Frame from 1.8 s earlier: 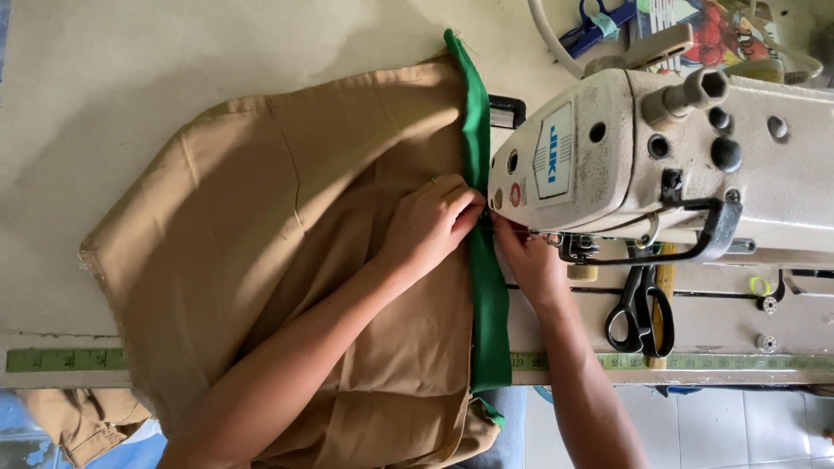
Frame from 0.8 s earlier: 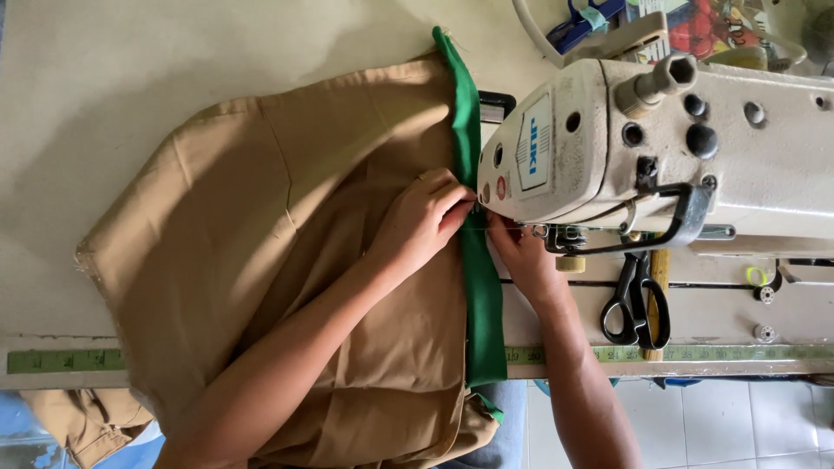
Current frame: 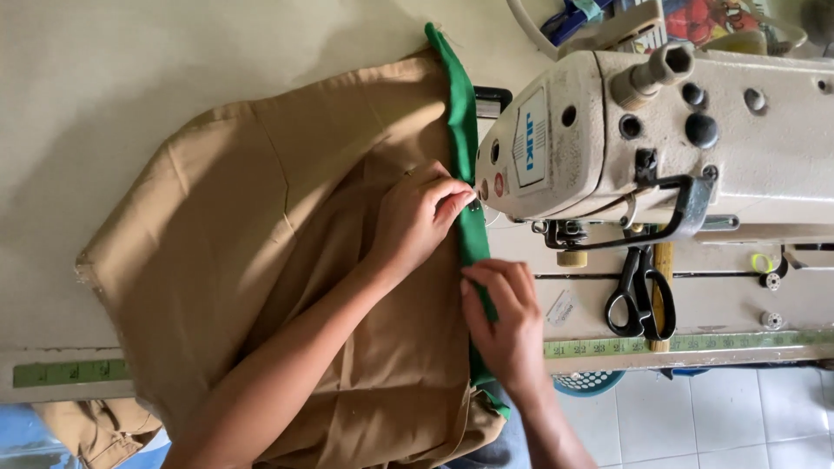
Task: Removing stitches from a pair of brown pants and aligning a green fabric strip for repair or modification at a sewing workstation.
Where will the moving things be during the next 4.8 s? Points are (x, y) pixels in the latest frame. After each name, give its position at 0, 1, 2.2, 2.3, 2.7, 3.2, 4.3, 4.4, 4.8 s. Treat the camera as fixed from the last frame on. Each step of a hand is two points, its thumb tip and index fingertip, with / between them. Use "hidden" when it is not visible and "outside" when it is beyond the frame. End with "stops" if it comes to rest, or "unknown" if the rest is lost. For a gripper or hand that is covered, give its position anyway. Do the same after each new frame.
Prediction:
green fabric strip: (474, 248) (475, 254) (477, 257) (477, 256) (478, 255) (476, 257) (478, 240) (478, 247) (485, 262)
left hand: (469, 194)/(468, 193) (470, 209)/(470, 204) (480, 207)/(480, 207) (480, 208)/(480, 208) (476, 213)/(477, 207) (474, 215)/(474, 213) (469, 195)/(470, 194) (468, 194)/(469, 193) (488, 213)/(485, 215)
right hand: (466, 282)/(463, 274) (488, 215)/(492, 223) (481, 218)/(481, 209) (481, 215)/(480, 210) (487, 218)/(484, 213) (484, 227)/(480, 222) (480, 264)/(479, 259) (501, 263)/(501, 253) (649, 308)/(656, 278)

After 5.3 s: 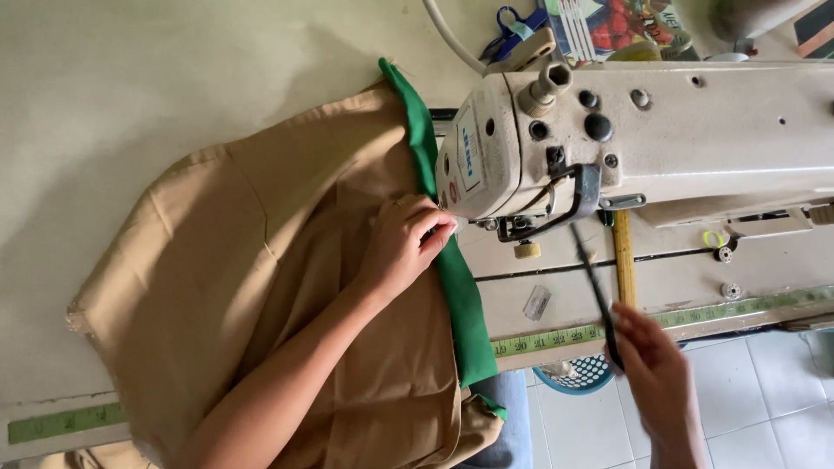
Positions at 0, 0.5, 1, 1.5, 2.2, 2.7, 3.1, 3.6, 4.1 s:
black tailor's scissors: (603, 306) (522, 355) (519, 353) (574, 299) (590, 256) stops
left hand: (452, 224)/(448, 226) (453, 223)/(449, 225) (452, 225)/(451, 226) (437, 207)/(437, 209) (433, 208)/(433, 209) (436, 205)/(435, 207) stops
right hand: (618, 342)/(618, 307) (563, 415)/(544, 378) (550, 411)/(535, 370) (578, 356)/(593, 316) (569, 322)/(561, 313) (532, 326)/(525, 315) (530, 324)/(522, 313) (530, 322)/(521, 313) (481, 231)/(487, 224)

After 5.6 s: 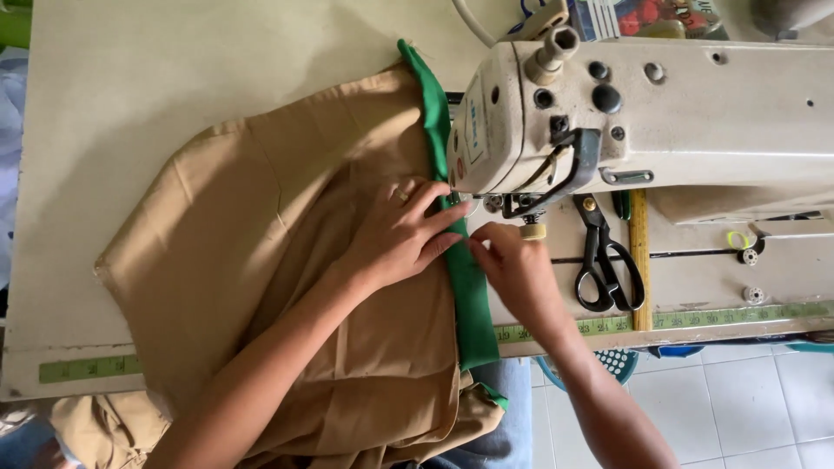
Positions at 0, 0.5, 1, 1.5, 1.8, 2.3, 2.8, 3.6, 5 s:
brown pants: (289, 248) (292, 249) (281, 258) (284, 249) (294, 236) (295, 230) (297, 236) (296, 239) (311, 321)
green fabric strip: (460, 255) (456, 251) (447, 254) (450, 248) (455, 245) (454, 240) (459, 247) (460, 247) (485, 310)
left hand: (459, 231)/(465, 208) (450, 248)/(454, 226) (444, 267)/(453, 240) (444, 247)/(451, 222) (450, 237)/(457, 213) (448, 235)/(454, 213) (451, 238)/(458, 215) (451, 241)/(460, 214) (439, 389)/(456, 357)
right hand: (467, 244)/(475, 242) (470, 195)/(482, 203) (473, 191)/(482, 193) (497, 215)/(500, 212) (512, 219)/(514, 212) (526, 215)/(526, 193) (785, 226)/(798, 212) (739, 241)/(742, 225) (487, 390)/(488, 410)

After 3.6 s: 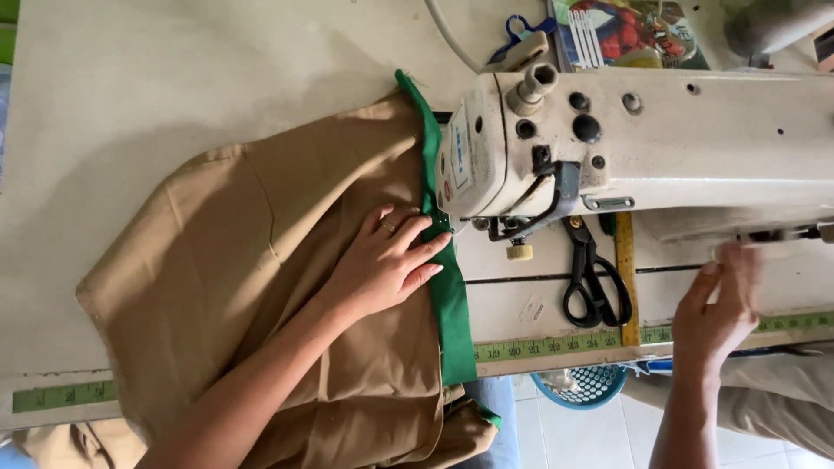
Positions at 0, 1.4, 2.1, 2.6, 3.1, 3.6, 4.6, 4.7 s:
brown pants: (279, 266) (295, 350) (293, 347) (302, 363) (302, 363) (303, 359) (301, 315) (301, 317)
green fabric strip: (446, 271) (474, 341) (466, 342) (461, 382) (458, 383) (467, 381) (453, 349) (454, 350)
left hand: (437, 264)/(446, 238) (427, 416)/(443, 383) (437, 434)/(452, 396) (435, 413)/(430, 364) (460, 414)/(428, 341) (449, 400)/(440, 335) (418, 338)/(456, 317) (418, 339)/(455, 318)
right hand: (719, 263)/(722, 246) (475, 415)/(476, 435) (462, 432)/(471, 433) outside outside (487, 416)/(464, 390) (482, 378)/(462, 359) (478, 399)/(461, 358)

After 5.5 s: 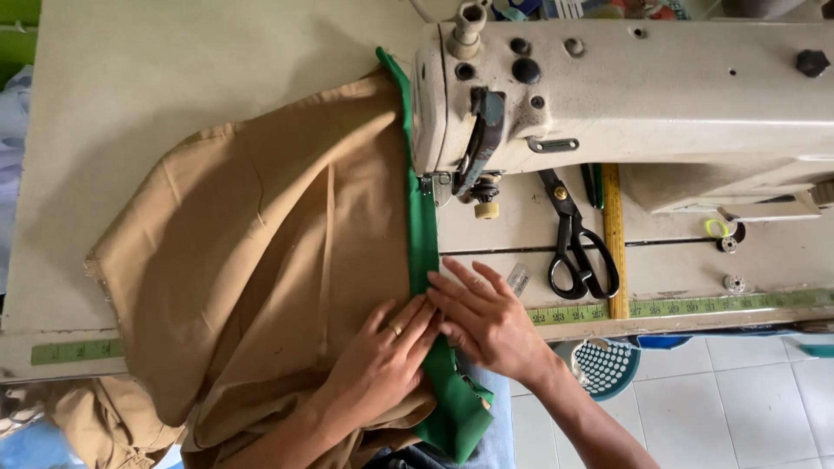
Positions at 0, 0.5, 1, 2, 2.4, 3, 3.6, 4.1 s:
brown pants: (280, 263) (277, 253) (269, 242) (273, 204) (274, 196) (280, 264) (293, 281) (290, 288)
green fabric strip: (424, 267) (427, 267) (427, 261) (424, 239) (422, 226) (438, 291) stops
left hand: (418, 364)/(438, 318) (413, 306)/(437, 274) (403, 306)/(433, 276) (402, 242)/(430, 218) (401, 227)/(429, 205) (318, 297)/(324, 269) (217, 409)/(123, 427) (125, 394)/(89, 386)
right hand: (440, 329)/(426, 292) (438, 345)/(426, 304) (433, 335)/(424, 300) (431, 273)/(423, 252) (431, 258)/(421, 240) (382, 426)/(374, 401) (400, 467)/outside (413, 462)/(419, 455)

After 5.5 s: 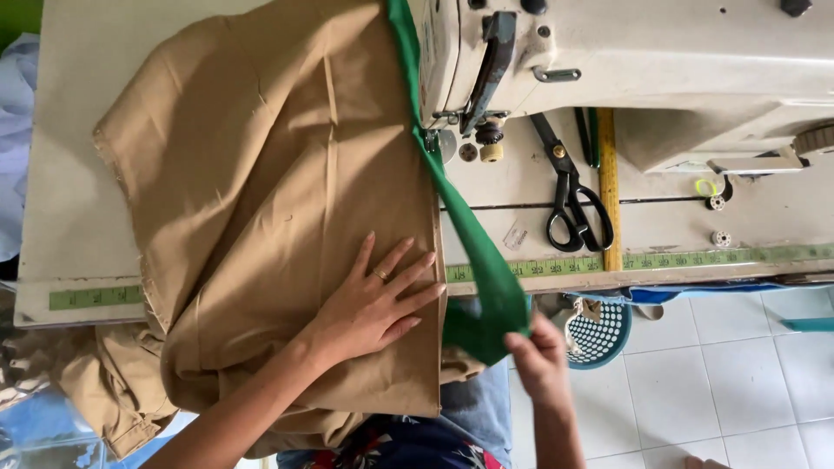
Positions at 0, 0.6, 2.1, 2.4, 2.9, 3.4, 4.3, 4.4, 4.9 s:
green fabric strip: (469, 234) (453, 258) (333, 219) stops
left hand: (422, 320)/(443, 288) (435, 270)/(414, 217) (318, 213)/(320, 198) stops
right hand: (510, 337)/(516, 342) (451, 402)/(454, 413) (431, 174)/(429, 161) (431, 179)/(437, 180) (441, 203)/(442, 200) (456, 193)/(431, 206) (461, 182)/(432, 183) (463, 181)/(455, 203) (482, 160)/(484, 165)

